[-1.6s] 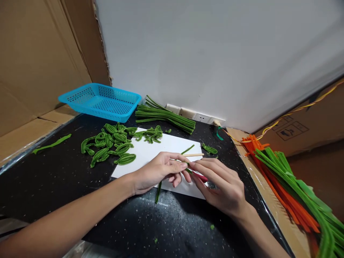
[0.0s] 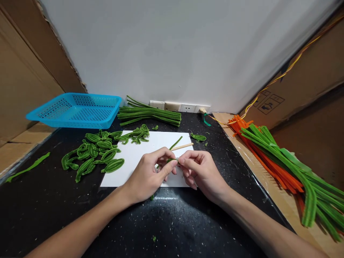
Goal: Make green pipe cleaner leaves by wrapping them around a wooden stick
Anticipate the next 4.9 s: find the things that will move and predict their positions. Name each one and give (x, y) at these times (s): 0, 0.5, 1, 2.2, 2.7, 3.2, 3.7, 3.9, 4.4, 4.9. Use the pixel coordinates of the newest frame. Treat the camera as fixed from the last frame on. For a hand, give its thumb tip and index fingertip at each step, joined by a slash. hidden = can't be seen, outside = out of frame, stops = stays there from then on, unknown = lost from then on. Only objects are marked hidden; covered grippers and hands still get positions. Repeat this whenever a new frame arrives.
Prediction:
green pipe cleaner leaf: (174, 161) (175, 159) (176, 166) (173, 159) (177, 162) (176, 162) (178, 167) stops
left hand: (179, 162)/(176, 165) (177, 159)/(173, 164) (181, 165)/(176, 168) (175, 158)/(174, 161) (180, 161)/(178, 168) (179, 163)/(176, 164) (174, 176)/(180, 179) (175, 174)/(181, 175) (180, 166)/(174, 170) (180, 168)/(175, 170)
right hand: (178, 159)/(181, 168) (182, 161)/(179, 160) (183, 168)/(176, 166) (181, 166)/(176, 160) (185, 164)/(179, 163) (184, 164)/(178, 165) (173, 169)/(183, 179) (174, 167)/(181, 177) (181, 169)/(177, 167) (181, 167)/(180, 175)

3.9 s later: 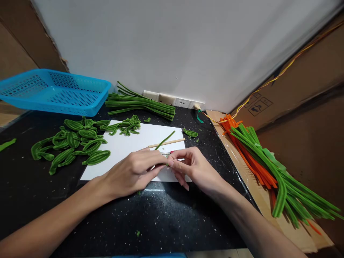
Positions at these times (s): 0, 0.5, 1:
left hand: (164, 168)/(170, 169) (169, 160)/(163, 164) (170, 163)/(164, 165)
right hand: (164, 161)/(170, 172) (171, 164)/(167, 162) (171, 162)/(169, 169)

